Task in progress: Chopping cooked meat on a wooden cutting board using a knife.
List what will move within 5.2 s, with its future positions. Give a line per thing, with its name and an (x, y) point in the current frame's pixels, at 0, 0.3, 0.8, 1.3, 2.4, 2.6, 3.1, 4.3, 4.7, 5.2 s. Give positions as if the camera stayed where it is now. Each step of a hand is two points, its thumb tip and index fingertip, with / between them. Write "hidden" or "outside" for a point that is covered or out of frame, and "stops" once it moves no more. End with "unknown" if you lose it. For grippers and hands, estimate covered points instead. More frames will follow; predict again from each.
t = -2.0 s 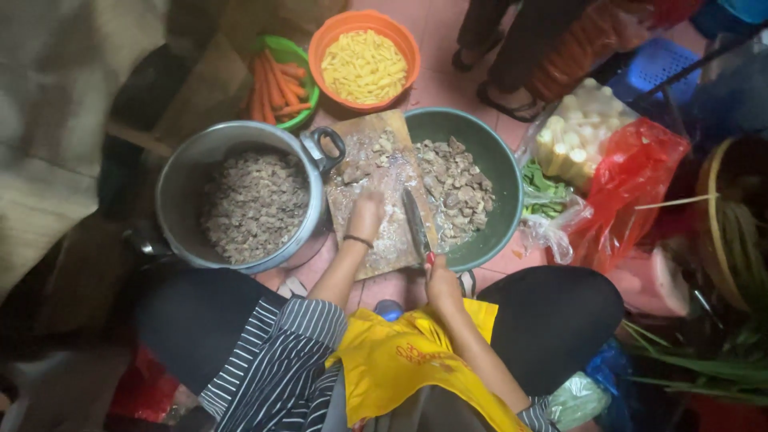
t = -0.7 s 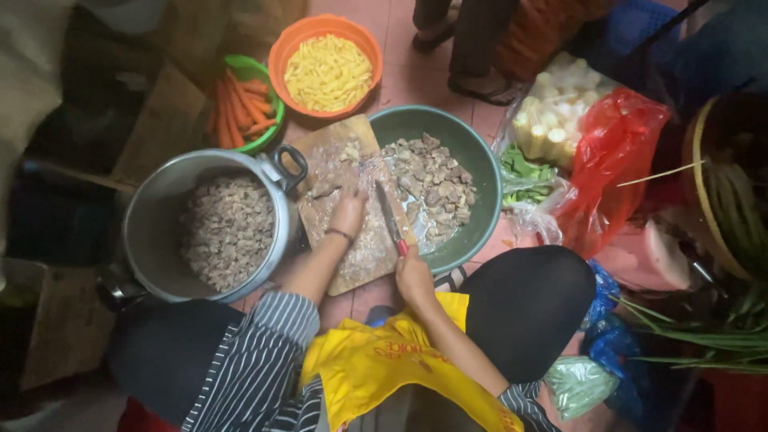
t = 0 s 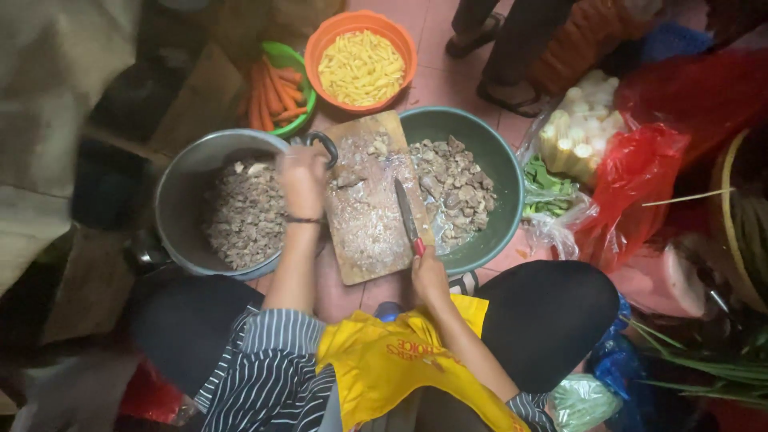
red-handled knife: (409, 220) (403, 221) (393, 223) (392, 222) (377, 209) (391, 232) (386, 225) (412, 239) (406, 225) (404, 227)
brown cooked meat piece: (348, 180) (346, 172) (363, 211) (368, 215) (370, 211) (371, 210) (372, 211) (381, 221) (381, 219) (380, 214)
left hand: (320, 160)/(321, 155) (358, 180)/(361, 176) (356, 209)/(357, 202) (372, 215)/(367, 207) (370, 210)/(367, 203) (372, 213)/(368, 203) (371, 212)/(368, 204) (381, 221)/(378, 204) (381, 220)/(376, 202) (381, 214)/(375, 201)
right hand: (417, 253)/(425, 253) (417, 257)/(420, 255) (409, 261)/(414, 257) (406, 266)/(413, 258) (396, 247)/(398, 249) (405, 262)/(408, 268) (401, 258)/(406, 258) (419, 280)/(431, 274) (417, 260)/(421, 257) (415, 265)/(423, 266)

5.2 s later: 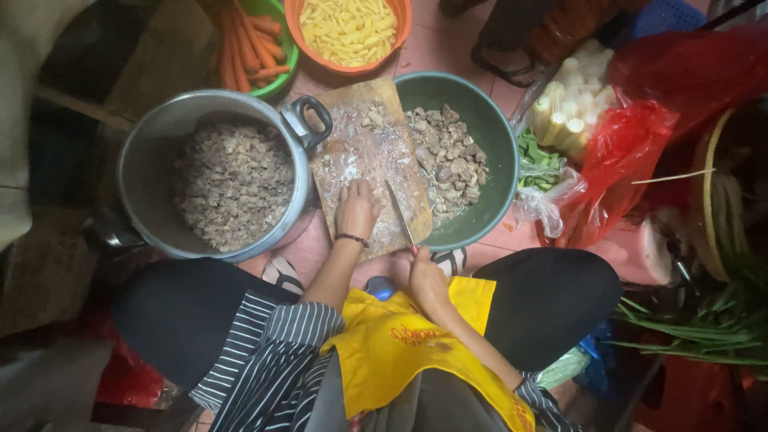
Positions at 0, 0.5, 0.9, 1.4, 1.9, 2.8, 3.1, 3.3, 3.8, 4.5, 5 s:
red-handled knife: (401, 216) (392, 220) (386, 212) (385, 217) (391, 224) (398, 227) (476, 184) (465, 182) (500, 168) (561, 145) (572, 140)
left hand: (377, 202)/(370, 188) (375, 197)/(372, 189) (374, 199)/(369, 186) (371, 205)/(364, 192) (373, 211)/(366, 188) (370, 194)/(357, 180) (388, 195)/(385, 185) (386, 196)/(388, 186) (323, 158)/(325, 156) (352, 214)/(354, 208) (401, 180)/(403, 162)
right hand: (412, 256)/(420, 256) (409, 258)/(413, 258) (400, 248)/(404, 242) (400, 254)/(408, 248) (408, 263)/(417, 258) (421, 265)/(426, 261) (476, 228)/(478, 233) (468, 226)/(473, 230) (498, 219)/(497, 221) (555, 197)/(551, 201) (566, 195)/(565, 201)

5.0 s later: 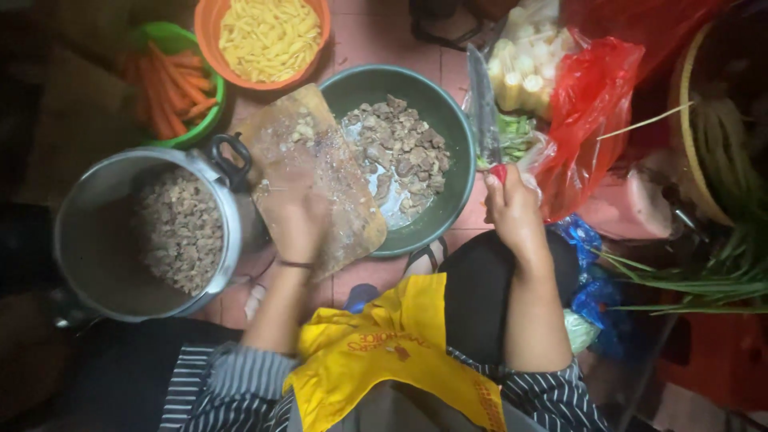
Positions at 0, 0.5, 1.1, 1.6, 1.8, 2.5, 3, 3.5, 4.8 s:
red-handled knife: (485, 114) (483, 102) (470, 108) (464, 106) (465, 105) (465, 96) (471, 94) (464, 93) (420, 147)
handful of grey meat chunks: hidden hidden hidden hidden hidden hidden hidden (417, 141) (300, 162)
left hand: (316, 195)/(312, 176) (408, 186)/(412, 181) (408, 171)/(404, 163) (389, 143)/(363, 152) (395, 155)/(372, 167) (400, 121)/(361, 126) (442, 157)/(449, 131) (424, 146)/(428, 133) (305, 175)/(283, 141)
right hand: (490, 176)/(493, 180) (488, 161)/(493, 168) (485, 166)/(491, 165) (483, 160)/(490, 164) (482, 158)/(489, 164) (482, 149)/(490, 154) (481, 146)/(484, 153) (475, 143)/(479, 150) (438, 191)/(453, 187)

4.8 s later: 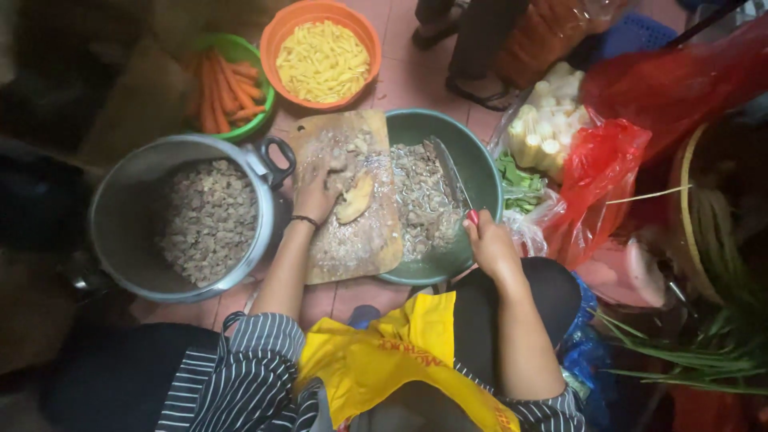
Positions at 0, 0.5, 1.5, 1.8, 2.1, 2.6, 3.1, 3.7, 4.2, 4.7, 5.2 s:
red-handled knife: (455, 179) (425, 193) (361, 244) (356, 241) (357, 238) (368, 233) (370, 235) (353, 217) (358, 224) (406, 234) (384, 248)
yellowish fatty meat piece: (354, 199) (363, 208) (348, 220) (347, 217) (351, 216) (358, 196) stops
pale meat strip: hidden hidden hidden hidden hidden (338, 223) (345, 221) (346, 223) (349, 223) (361, 229) (357, 224)
left hand: (339, 188)/(326, 154) (360, 223)/(362, 208) (346, 236)/(334, 222) (339, 232)/(335, 224) (343, 235)/(337, 224) (345, 229)/(337, 218) (354, 224)/(346, 215) (354, 225)/(345, 217) (353, 229)/(346, 222) (348, 236)/(362, 216) (354, 230)/(351, 221)
right hand: (466, 221)/(479, 221) (447, 234)/(453, 229) (390, 295)/(394, 281) (384, 270)/(387, 267) (386, 269)/(383, 261) (389, 265)/(395, 261) (393, 274)/(401, 273) (373, 248)/(381, 245) (376, 257)/(384, 255) (420, 277)/(430, 276) (409, 297)/(410, 286)

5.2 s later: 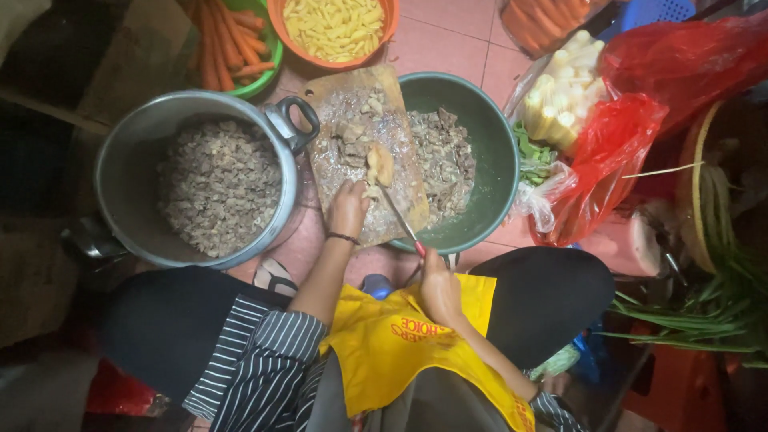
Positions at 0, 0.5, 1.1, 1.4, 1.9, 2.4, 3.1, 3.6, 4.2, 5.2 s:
red-handled knife: (400, 217) (397, 220) (392, 215) (389, 213) (387, 219) (377, 207) (430, 210) (431, 199) (425, 204) (396, 212)
yellowish fatty meat piece: (379, 163) (379, 163) (379, 163) (379, 163) (379, 163) (379, 163) (379, 163) (379, 163) (379, 163) (368, 193)
pale meat strip: (370, 193) (371, 193) (367, 190) (367, 192) (372, 189) (370, 190) (375, 193) (369, 171) hidden hidden
left hand: (366, 200)/(364, 190) (371, 201)/(367, 187) (369, 196)/(362, 186) (367, 197)/(362, 187) (366, 197)/(361, 186) (360, 194)/(355, 188) (391, 200)/(364, 185) (374, 187)/(373, 177) (251, 160)/(200, 139) (359, 192)/(352, 180)
right hand: (424, 266)/(425, 256) (424, 269)/(428, 261) (419, 263)/(422, 251) (421, 259)/(424, 256) (410, 259)/(416, 254) (405, 243)/(406, 236) (445, 253)/(450, 251) (443, 244)/(448, 244) (439, 246)/(446, 247) (412, 257)/(421, 254)

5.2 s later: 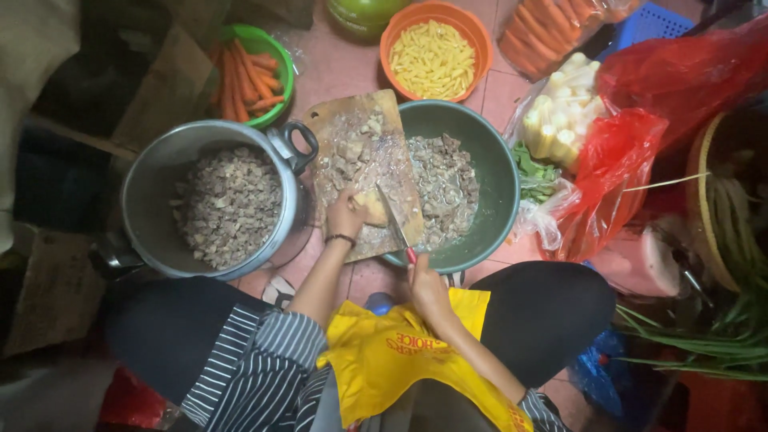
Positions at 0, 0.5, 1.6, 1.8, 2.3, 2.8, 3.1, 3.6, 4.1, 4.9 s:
red-handled knife: (396, 223) (380, 213) (373, 198) (389, 222) (392, 228) (393, 221) (391, 228) (390, 227) (393, 229) (383, 219)
yellowish fatty meat piece: (371, 206) (368, 208) (374, 209) (378, 209) (381, 211) (394, 203) stops
right hand: (411, 266)/(421, 264) (399, 247)/(404, 241) (387, 229)/(392, 226) (409, 256)/(417, 254) (410, 266)/(416, 262) (409, 257)/(419, 255) (413, 265)/(423, 264) (409, 257)/(414, 254) (415, 268)/(418, 265) (396, 257)/(404, 255)

